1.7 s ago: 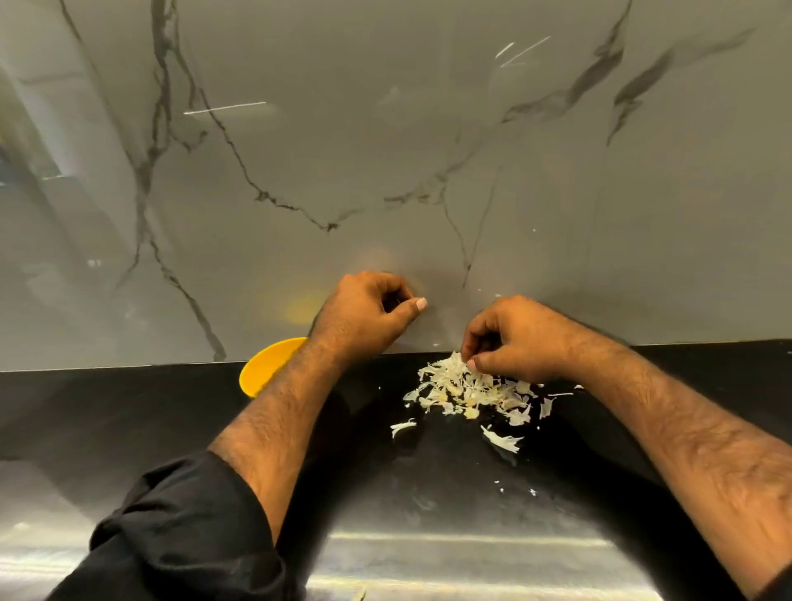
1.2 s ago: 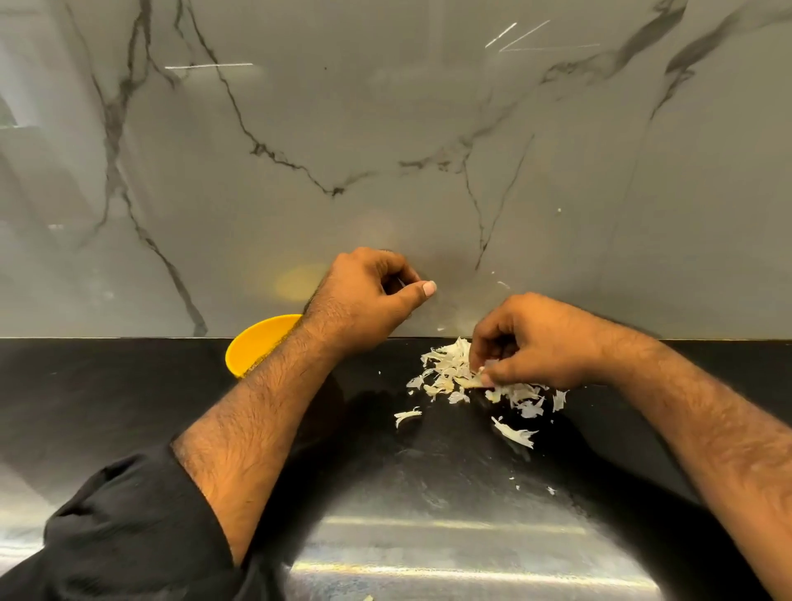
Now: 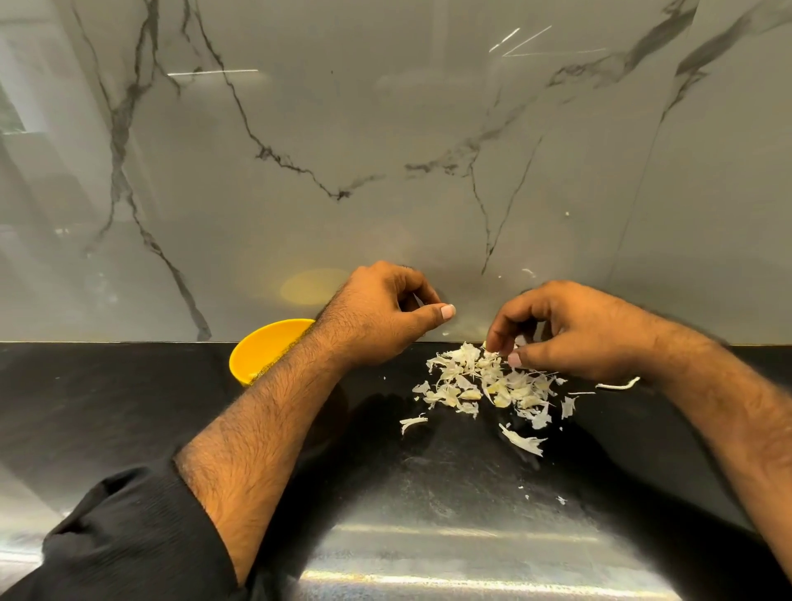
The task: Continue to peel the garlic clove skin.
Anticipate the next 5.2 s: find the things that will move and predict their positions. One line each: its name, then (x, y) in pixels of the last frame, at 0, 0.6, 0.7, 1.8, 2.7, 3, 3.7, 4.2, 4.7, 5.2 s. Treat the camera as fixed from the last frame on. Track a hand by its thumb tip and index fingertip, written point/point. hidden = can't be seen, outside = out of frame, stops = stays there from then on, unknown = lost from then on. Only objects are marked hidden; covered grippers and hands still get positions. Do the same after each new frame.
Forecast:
small garlic clove: hidden hidden hidden (511, 348) (507, 331) (495, 353) (486, 320) (481, 315) stops
pile of garlic skins: (485, 382) (479, 378) (486, 379) (485, 392) (485, 392) (485, 402) stops
left hand: (452, 302)/(438, 306) (469, 327)/(454, 326) (470, 329)/(457, 327) (443, 300)/(436, 305) (440, 331)/(454, 316) (424, 296)/(432, 293) (479, 330)/(472, 324) (470, 315)/(470, 311) (462, 309)/(461, 320) (427, 323)/(459, 314)
right hand: (503, 358)/(487, 352) (516, 401)/(523, 389) (510, 374)/(515, 364) (512, 350)/(508, 350) (514, 332)/(504, 334) (500, 353)/(491, 354) (494, 327)/(493, 326) (489, 323)/(490, 324) (492, 323)/(489, 326) (496, 320)/(497, 319)

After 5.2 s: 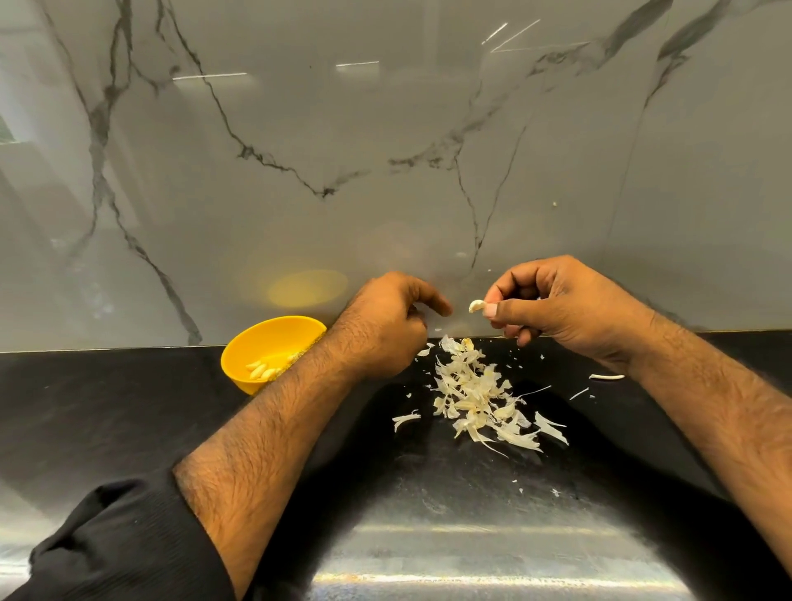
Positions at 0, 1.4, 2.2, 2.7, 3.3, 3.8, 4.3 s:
left hand: (418, 319)/(450, 309) (464, 297)/(462, 297) (472, 300)/(456, 304) (471, 310)/(466, 308) (469, 304)/(469, 306) stops
right hand: (487, 313)/(488, 312) (486, 307)/(479, 294) (529, 324)/(531, 327) (496, 315)/(490, 304) (489, 313)/(486, 304) stops

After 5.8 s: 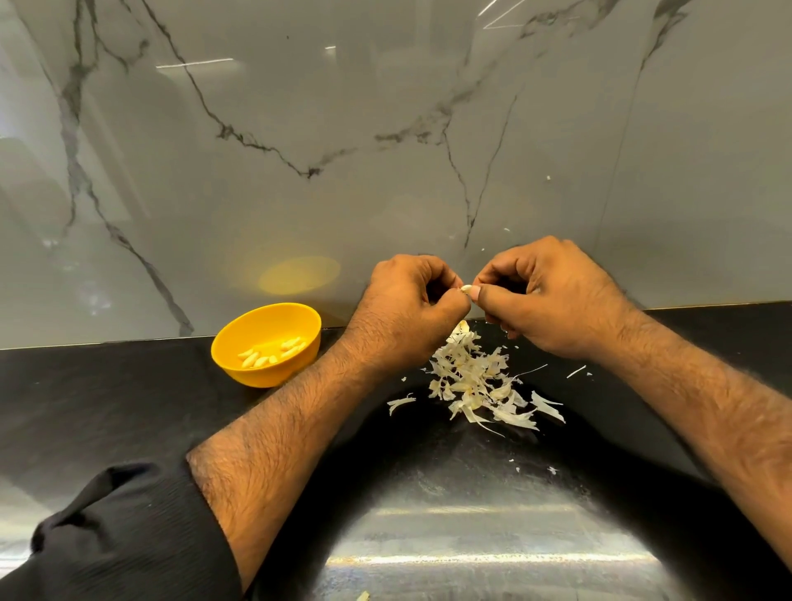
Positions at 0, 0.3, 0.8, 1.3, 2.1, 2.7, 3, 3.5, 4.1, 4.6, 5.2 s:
small garlic clove: (467, 289) (472, 283) (481, 274) (477, 273) (474, 274) (477, 274) (479, 276) (478, 280) (482, 272) (467, 267) (471, 279)
left hand: (458, 291)/(458, 302) (449, 287)/(457, 297) (456, 292)/(456, 300) (452, 265)/(458, 261) (456, 265)/(458, 268) (457, 266)/(462, 268) (459, 271)/(462, 271) (458, 273)/(458, 278) (461, 278)/(461, 245) (458, 282)/(458, 269) (458, 286)/(460, 279)
right hand: (471, 285)/(477, 303) (479, 280)/(472, 298) (490, 286)/(481, 307) (487, 279)/(488, 305) (485, 280)/(481, 307) (487, 278)/(483, 306) (489, 278)/(484, 306) (489, 285)/(488, 311) (495, 284)/(486, 302) (499, 268)/(489, 275) (487, 278)/(476, 290)

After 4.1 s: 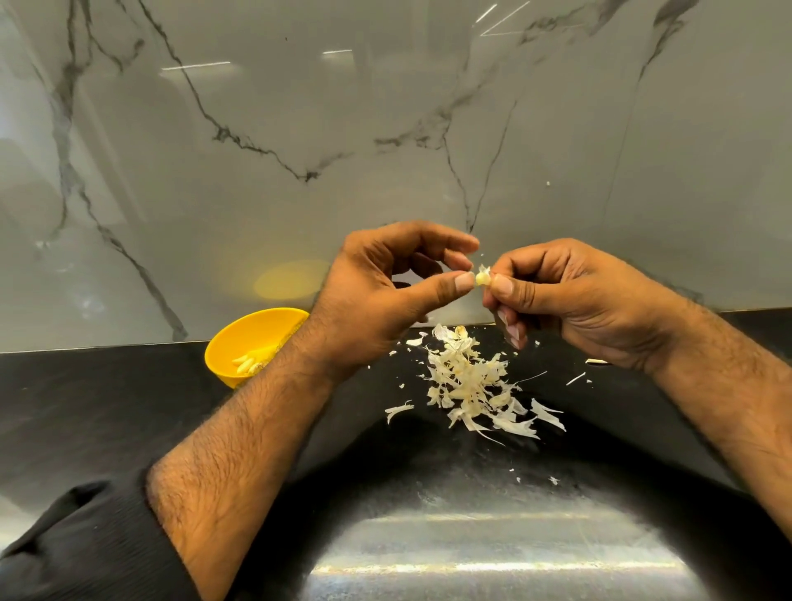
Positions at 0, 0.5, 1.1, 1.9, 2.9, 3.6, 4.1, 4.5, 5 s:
small garlic clove: (483, 278) (466, 273) (471, 285) (473, 280) (460, 270) (463, 277) (469, 282) (466, 283) (469, 288)
left hand: (460, 284)/(461, 250) (458, 288)/(458, 274) (457, 291)/(460, 284) (463, 288)/(466, 277) (448, 280)/(452, 262) (454, 282)/(452, 272) (460, 289)/(469, 269) (461, 291)/(461, 278) (467, 296)/(468, 279)
right hand: (496, 291)/(486, 308) (499, 274)/(489, 281) (487, 284)/(475, 296) (484, 278)/(476, 295) (487, 264)/(490, 274) (477, 275)/(470, 283) (480, 280)/(477, 291) (481, 278)/(474, 287) (478, 284)/(478, 296)

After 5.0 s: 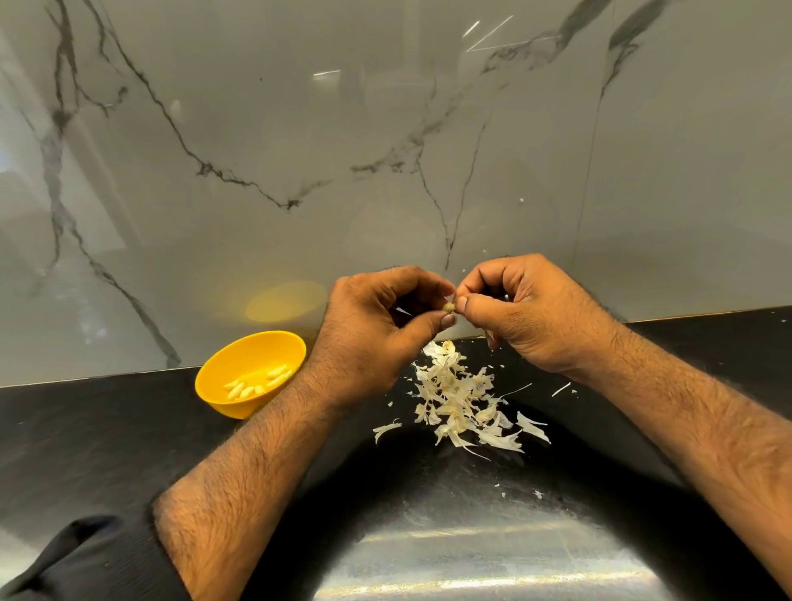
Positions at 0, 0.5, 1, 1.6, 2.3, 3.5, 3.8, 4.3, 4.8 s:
small garlic clove: (449, 306) (441, 294) (444, 304) (451, 315) (423, 270) (442, 293) (435, 282) (448, 296) (452, 299)
left hand: (448, 314)/(447, 297) (440, 306)/(433, 294) (433, 313)/(437, 303) (438, 319)/(446, 308) (417, 289)/(416, 276) (435, 307)/(429, 297) (426, 294)/(431, 290) (435, 308)/(440, 301) (438, 308)/(443, 305)
right hand: (457, 301)/(458, 313) (469, 291)/(465, 306) (455, 300)/(446, 308) (459, 308)/(452, 321) (495, 333)/(499, 329) (459, 302)/(454, 302) (483, 321)/(467, 312) (459, 296)/(452, 288) (461, 299)/(456, 294)

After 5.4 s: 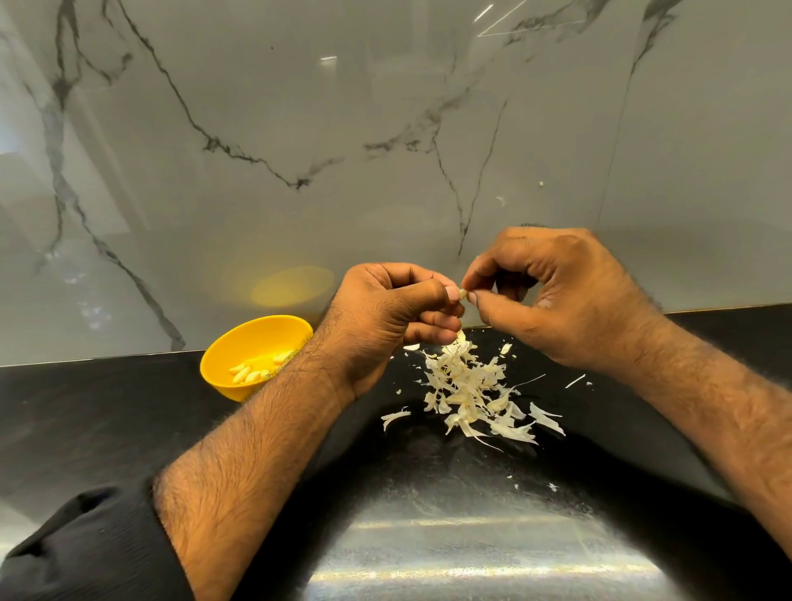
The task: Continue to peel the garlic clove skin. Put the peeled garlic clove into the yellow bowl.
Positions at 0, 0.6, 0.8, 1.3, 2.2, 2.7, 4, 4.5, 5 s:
small garlic clove: (463, 294) (459, 282) (458, 281) (498, 264) (296, 309) hidden hidden hidden hidden
pile of garlic skins: (470, 389) (470, 389) (470, 389) (470, 389) (470, 389) (470, 389) (459, 386) (454, 391) (452, 391)
left hand: (450, 297)/(453, 299) (446, 292)/(450, 291) (441, 291)/(446, 288) (437, 281)/(434, 285) (230, 284)/(214, 294) (264, 274)/(245, 290) (431, 293)/(418, 299) stops
right hand: (475, 293)/(470, 290) (506, 318)/(487, 303) (493, 291)/(488, 260) (498, 253)/(487, 272) (302, 307)/(304, 304) (393, 294)/(362, 288) (465, 395)/(451, 391) (458, 396)/(446, 396) (442, 404)/(438, 396)

